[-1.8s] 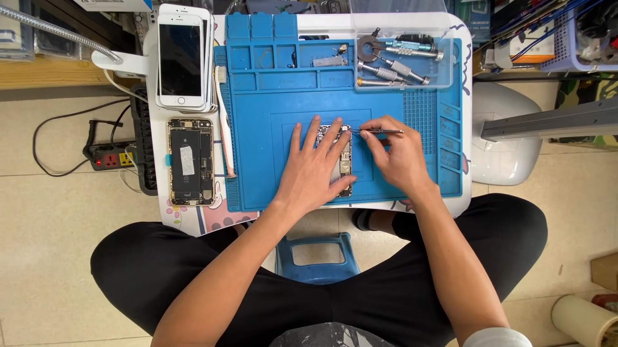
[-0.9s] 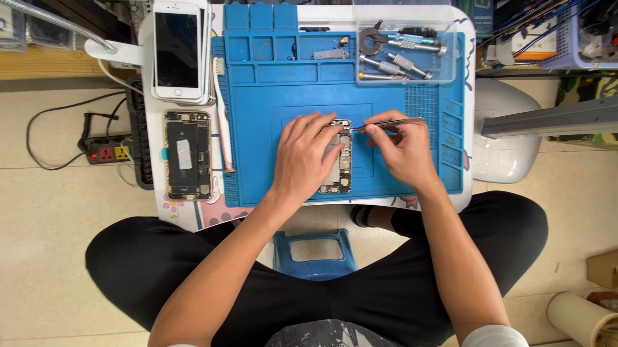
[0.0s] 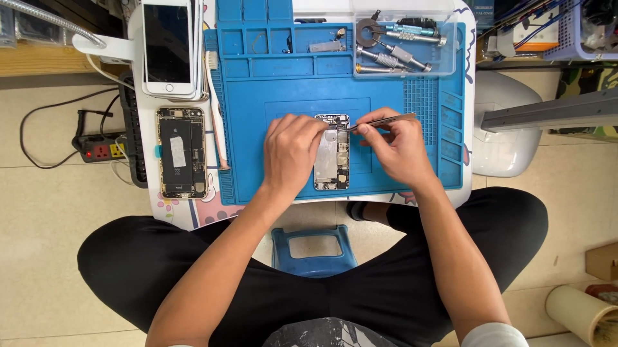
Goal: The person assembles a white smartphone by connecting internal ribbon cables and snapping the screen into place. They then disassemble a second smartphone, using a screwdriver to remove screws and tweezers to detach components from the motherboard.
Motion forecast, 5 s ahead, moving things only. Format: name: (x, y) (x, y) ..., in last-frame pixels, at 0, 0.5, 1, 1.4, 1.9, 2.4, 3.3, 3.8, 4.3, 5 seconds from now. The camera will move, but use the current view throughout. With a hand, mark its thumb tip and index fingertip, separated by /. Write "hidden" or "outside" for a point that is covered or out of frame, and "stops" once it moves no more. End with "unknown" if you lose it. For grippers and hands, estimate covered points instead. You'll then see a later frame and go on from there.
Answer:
metal tweezers: (383, 120) (370, 134) (372, 128) (374, 125) (380, 121) (381, 122) (395, 122) (393, 123) (407, 122) (400, 148)
left hand: (321, 129)/(328, 128) (325, 141)/(326, 137) (328, 144)/(330, 143) (330, 135)/(325, 139) (330, 134)/(328, 138) (325, 139)/(319, 138) (312, 114)/(317, 119) (305, 106)/(306, 108) (326, 131)/(313, 111) (343, 149)/(330, 120)
right hand: (360, 127)/(357, 125) (352, 137)/(349, 135) (353, 132)/(351, 131) (355, 128)/(354, 126) (361, 126)/(361, 123) (363, 125)/(362, 122) (375, 117)/(372, 117) (370, 118)/(369, 117) (386, 118)/(385, 114) (371, 144)/(371, 143)

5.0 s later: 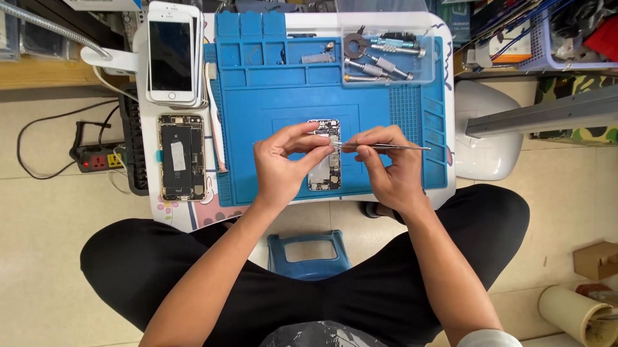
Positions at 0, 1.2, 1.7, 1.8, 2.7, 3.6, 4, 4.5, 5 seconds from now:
metal tweezers: (384, 147) (374, 167) (373, 162) (373, 161) (369, 98) (368, 99) (377, 99) (398, 165) (408, 195)
left hand: (333, 150)/(320, 123) (332, 154)/(320, 120) (331, 148)/(319, 124) (331, 147)/(318, 124) (335, 159)/(328, 131) (335, 160)/(328, 129) (336, 161)/(329, 129) (367, 199)/(391, 184) (372, 216)/(372, 193)
right hand: (358, 143)/(358, 143) (346, 154)/(339, 160) (344, 148)/(338, 154) (344, 147)/(338, 153) (355, 93)/(352, 89) (353, 93)/(350, 89) (362, 93)/(359, 90) (391, 159)/(374, 145) (404, 190)/(383, 172)

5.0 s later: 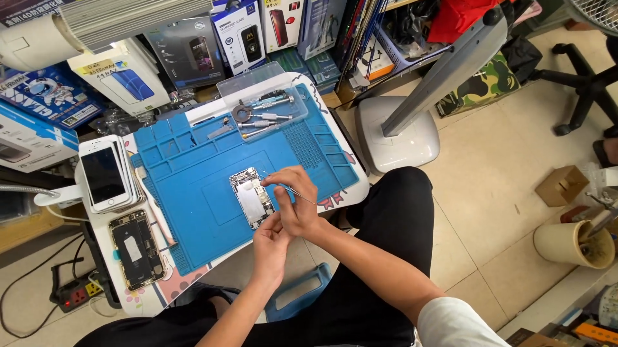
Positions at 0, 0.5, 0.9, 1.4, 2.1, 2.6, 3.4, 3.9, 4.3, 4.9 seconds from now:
metal tweezers: (293, 191) (287, 184) (303, 159) (281, 148) (288, 140) (295, 127) (273, 142) stops
left hand: (299, 223)/(294, 207) (290, 217)/(276, 204) (172, 188)/(146, 191) (224, 196)/(222, 189) (238, 201)/(238, 194) (239, 214)/(223, 195) (272, 207)/(271, 183) (237, 199)/(240, 186) (133, 177)/(89, 171) (123, 176)/(86, 169)
right hand: (278, 187)/(266, 183) (275, 181)/(264, 179) (292, 151)/(283, 149) (281, 142)/(275, 142) (284, 142)/(283, 132) (300, 137)/(292, 128) (290, 144)/(277, 135) (264, 161)/(266, 151) (263, 155)/(264, 155) (268, 154)/(268, 158)

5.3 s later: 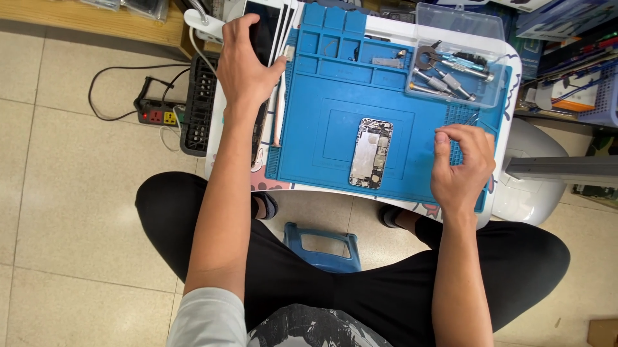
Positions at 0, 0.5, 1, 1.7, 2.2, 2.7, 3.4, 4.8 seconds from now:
silver precision screwdriver: (453, 83) (453, 83) (451, 85) (478, 81) (433, 122) (417, 118) (407, 118) (397, 116)
left hand: (283, 57)/(256, 22) (345, 119)/(339, 85) (378, 176)/(378, 144) (380, 176)/(383, 139) (379, 182)/(384, 134) stops
right hand: (443, 132)/(437, 134) (484, 98)/(477, 92) (461, 84)/(464, 83) (463, 81)/(472, 78) (420, 125)/(425, 123) (403, 118)/(406, 115) (396, 119)/(398, 115) (393, 114)/(394, 105)

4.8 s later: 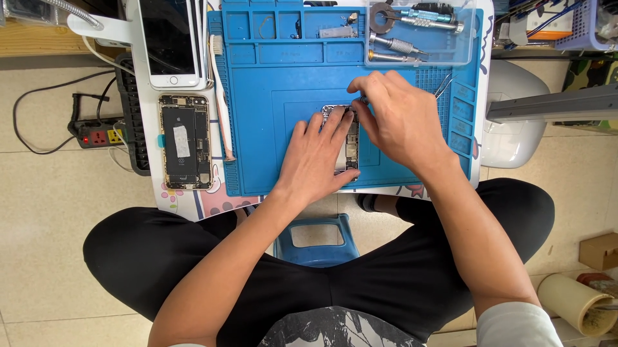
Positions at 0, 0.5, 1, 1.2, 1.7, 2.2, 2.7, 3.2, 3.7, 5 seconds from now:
metal tweezers: (440, 89) (440, 89) (440, 89) (440, 89) (440, 89) (440, 89) (440, 89) (440, 89) (440, 89) (425, 136)
silver precision screwdriver: (361, 100) (357, 101) (357, 103) (356, 103) (357, 104) (358, 105) (369, 99) (408, 77) (425, 33) (415, 43)
right hand: (356, 99)/(355, 89) (368, 92)/(364, 82) (358, 94)/(362, 89) (367, 94)/(360, 83) (362, 97)/(360, 84) (367, 90)/(364, 85) (364, 103)/(369, 89) (392, 76)/(408, 67) (421, 39)/(424, 25) (428, 110)/(427, 106)

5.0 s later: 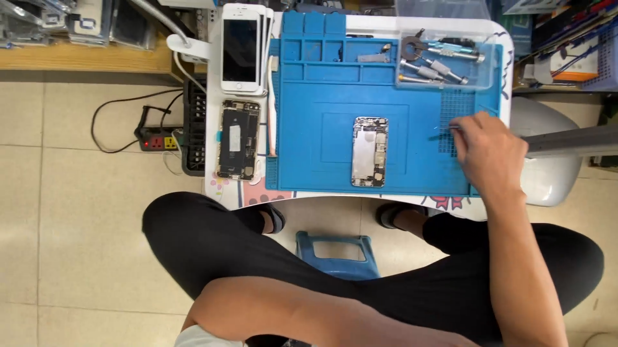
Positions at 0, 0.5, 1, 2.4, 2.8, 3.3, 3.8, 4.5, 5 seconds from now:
metal tweezers: (452, 126) (483, 120) (476, 101) (422, 101) (407, 103) (395, 102) (390, 103) (388, 102) (395, 99)
right hand: (457, 127)/(456, 124) (477, 128)/(477, 122) (468, 115)/(473, 117) (410, 105)/(407, 109) (392, 106)/(394, 112) (388, 107)/(394, 115) stops

